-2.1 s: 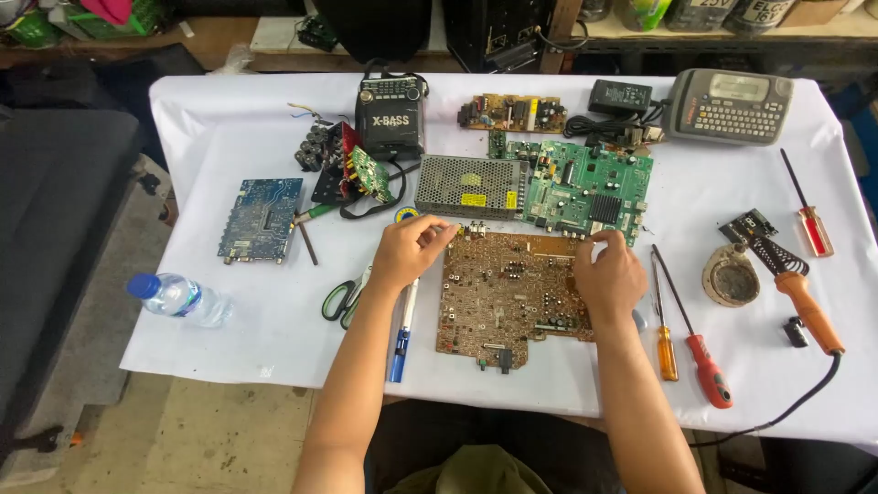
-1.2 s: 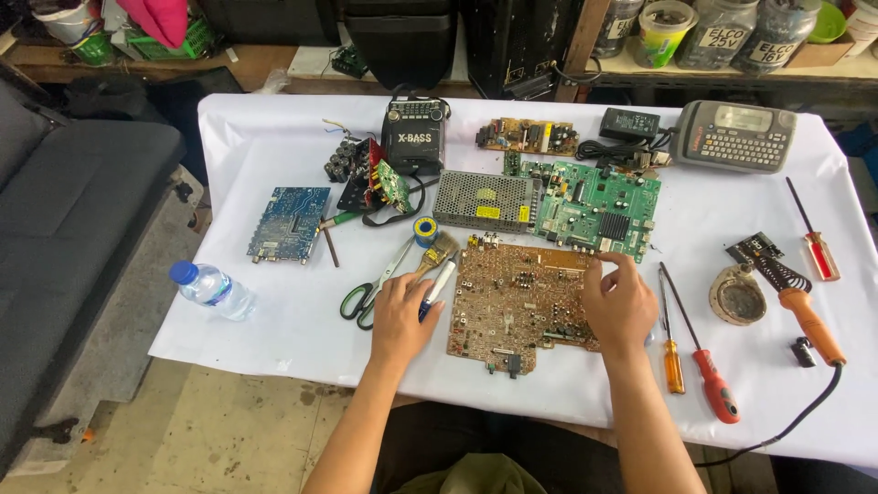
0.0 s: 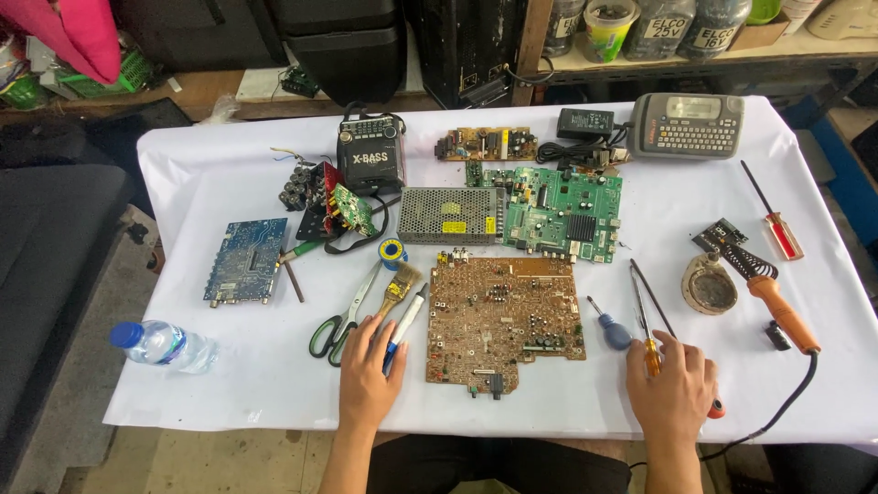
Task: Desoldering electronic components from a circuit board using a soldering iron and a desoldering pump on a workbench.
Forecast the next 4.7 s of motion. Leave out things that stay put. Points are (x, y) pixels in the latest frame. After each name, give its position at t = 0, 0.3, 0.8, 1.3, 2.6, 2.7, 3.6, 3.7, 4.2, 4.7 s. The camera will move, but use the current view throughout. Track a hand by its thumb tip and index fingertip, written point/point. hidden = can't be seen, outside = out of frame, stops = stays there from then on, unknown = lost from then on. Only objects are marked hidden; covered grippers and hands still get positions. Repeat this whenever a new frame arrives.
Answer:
blue and white desoldering pump: (405, 325) (404, 327) (403, 329) (404, 328) (405, 260) (411, 244) (440, 255) (435, 255) (459, 268) (397, 249)
stubby blue screwdriver: (610, 327) (610, 327) (610, 327) (610, 327) (597, 331) (592, 332) (591, 329) (583, 333) (641, 335) (520, 347)
yellow-handled screwdriver: (646, 331) (646, 331) (646, 331) (646, 331) (646, 331) (646, 331) (646, 331) (646, 331) (646, 331) (507, 333)
left hand: (405, 346)/(393, 322) (405, 346)/(391, 327) (405, 347)/(392, 329) (404, 348)/(390, 330) (405, 283)/(341, 237) (407, 258)/(359, 207) (439, 260)/(435, 248) (435, 259)/(432, 248) (468, 273)/(467, 266) (402, 257)/(400, 248)
right hand: (639, 346)/(655, 334) (639, 359)/(644, 332) (649, 359)/(653, 332) (614, 355)/(615, 319) (605, 346)/(604, 327) (603, 345)/(599, 325) (588, 340)/(597, 336) (574, 342)/(588, 338) (631, 354)/(631, 341) (506, 371)/(512, 360)

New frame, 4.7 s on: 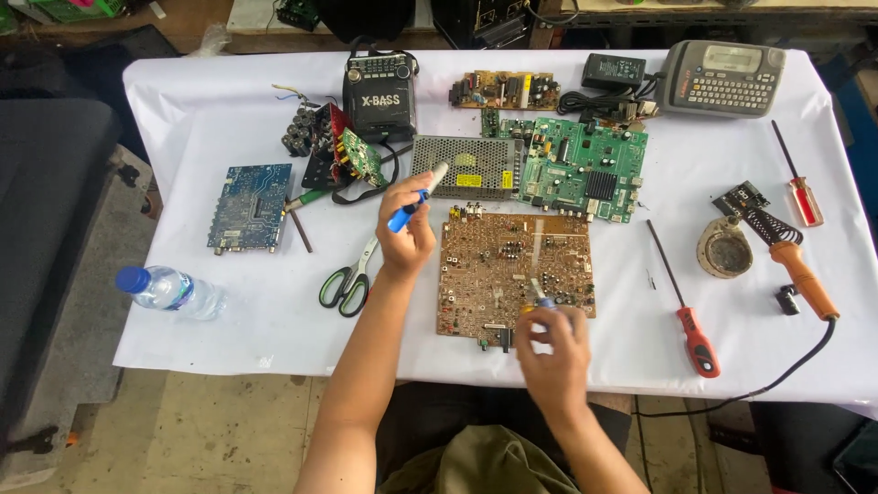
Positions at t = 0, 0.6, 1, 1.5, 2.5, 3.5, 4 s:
blue and white desoldering pump: (418, 198) (383, 191) (393, 189) (433, 209) (460, 181) (443, 210) (440, 208)
stubby blue screwdriver: (543, 302) (426, 286) (424, 272) (573, 208) (587, 222) stops
yellow-handled screwdriver: (532, 288) (426, 274) (408, 282) hidden hidden (409, 298) (409, 298)
left hand: (421, 206)/(419, 197) (391, 196)/(382, 185) (399, 198)/(391, 187) (440, 215)/(428, 204) (473, 191)/(479, 173) (457, 215)/(450, 197) (458, 216)/(449, 197)
right hand: (520, 326)/(526, 315) (416, 310)/(412, 295) (401, 298)/(410, 280) (554, 211)/(566, 193) (578, 216)/(572, 220) (563, 226)/(565, 226) (560, 214)/(573, 212)

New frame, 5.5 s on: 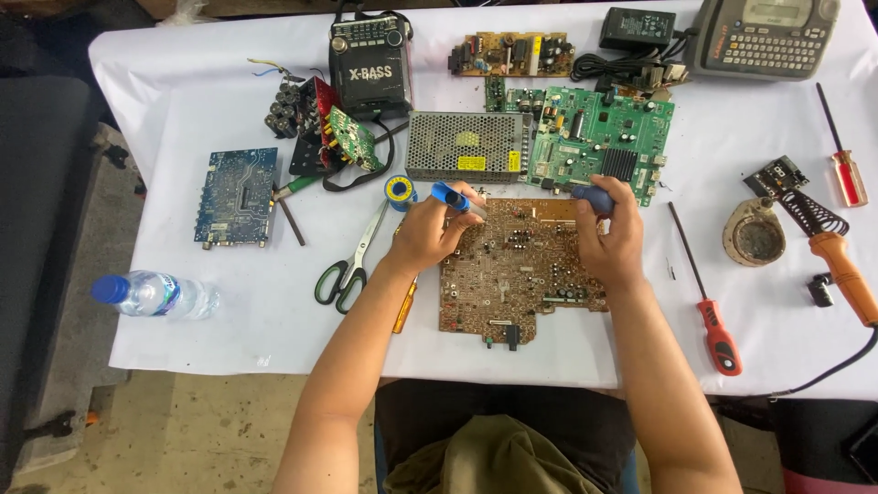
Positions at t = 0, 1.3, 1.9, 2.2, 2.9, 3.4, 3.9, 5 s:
stubby blue screwdriver: (591, 196) (534, 219) (522, 222) (519, 227) (541, 211) (560, 207) (593, 195) (563, 204)
right hand: (585, 201)/(595, 177) (526, 228)/(533, 206) (516, 234)/(521, 212) (512, 235)/(514, 217) (532, 220)/(540, 201) (547, 212)/(562, 193) (578, 198)/(597, 182) (549, 210)/(565, 188)

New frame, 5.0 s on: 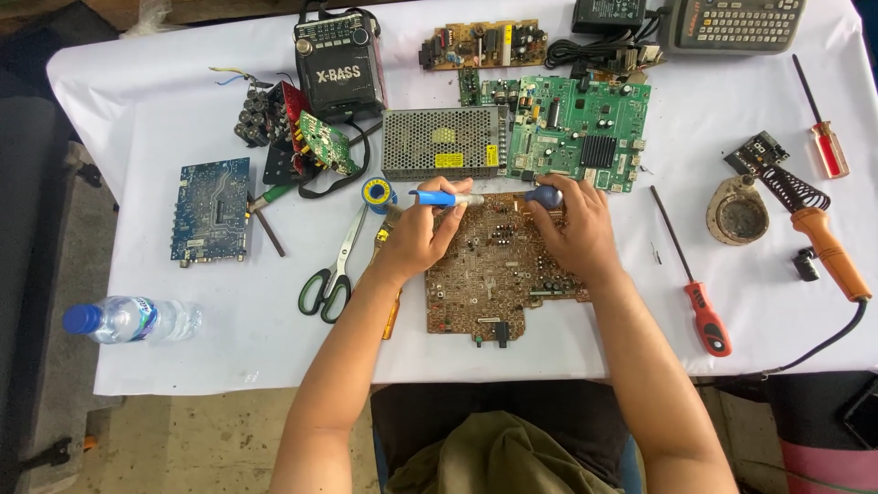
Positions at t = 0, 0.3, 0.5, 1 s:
left hand: (466, 208)/(456, 191) (467, 211)/(460, 200) (469, 211)/(459, 203) (475, 218)/(467, 215)

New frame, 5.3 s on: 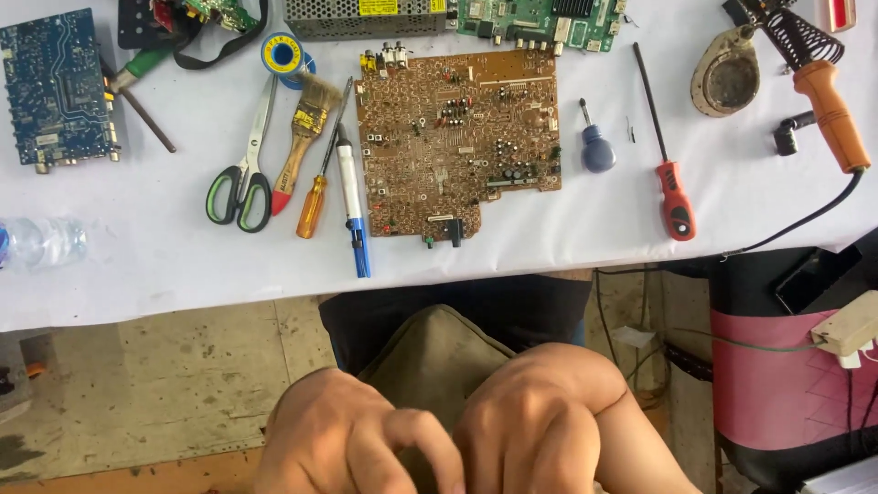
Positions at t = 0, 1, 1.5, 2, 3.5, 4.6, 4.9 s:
right hand: outside/(575, 456) (609, 454)/(566, 434) outside/(623, 487) (642, 477)/(643, 472) (548, 448)/(598, 426) (570, 298)/(575, 270) (589, 165)/(620, 126)

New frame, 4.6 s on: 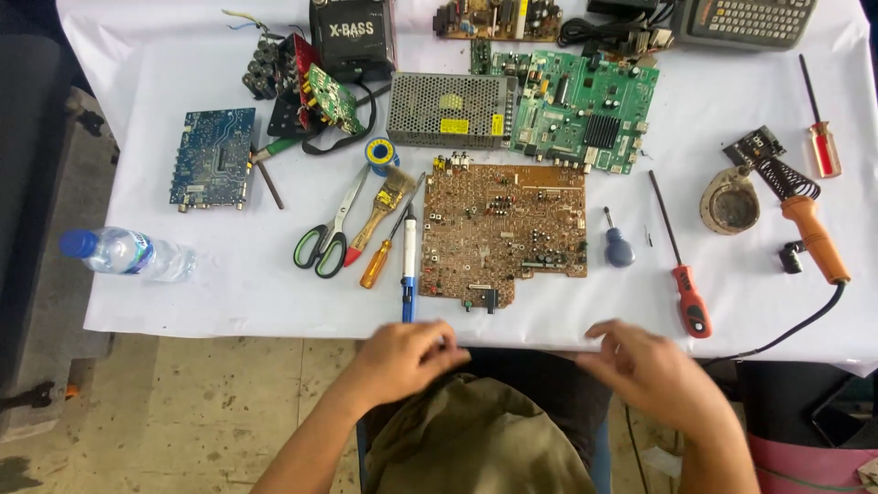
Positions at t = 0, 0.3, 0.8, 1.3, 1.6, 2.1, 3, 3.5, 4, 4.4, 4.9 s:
blue and white desoldering pump: (410, 263) (408, 263) (375, 207) (438, 158) (434, 161) (424, 163) (438, 169) (449, 166) (465, 168) (463, 171) (459, 174)
stubby blue screwdriver: (616, 242) (616, 242) (678, 201) (573, 148) (623, 144) (582, 157) (526, 176) (544, 163) (548, 162) (531, 170) (520, 172)
left hand: (465, 356)/(450, 353) (434, 302)/(401, 284) (367, 249)/(368, 241) (428, 127)/(400, 88) (429, 166)/(421, 128) (416, 174)/(445, 148) (450, 164)/(470, 169) (469, 173)/(472, 155) (489, 167)/(481, 158) (486, 168)/(483, 171) (485, 172)/(480, 173)
right hand: (583, 364)/(588, 342) (603, 255)/(629, 229) (699, 218)/(683, 205) (558, 154)/(571, 134) (610, 137)/(621, 129) (564, 157)/(578, 144) (514, 182)/(525, 161) (532, 168)/(541, 151) (533, 167)/(545, 150) (518, 176)/(526, 155) (511, 179)/(519, 160)

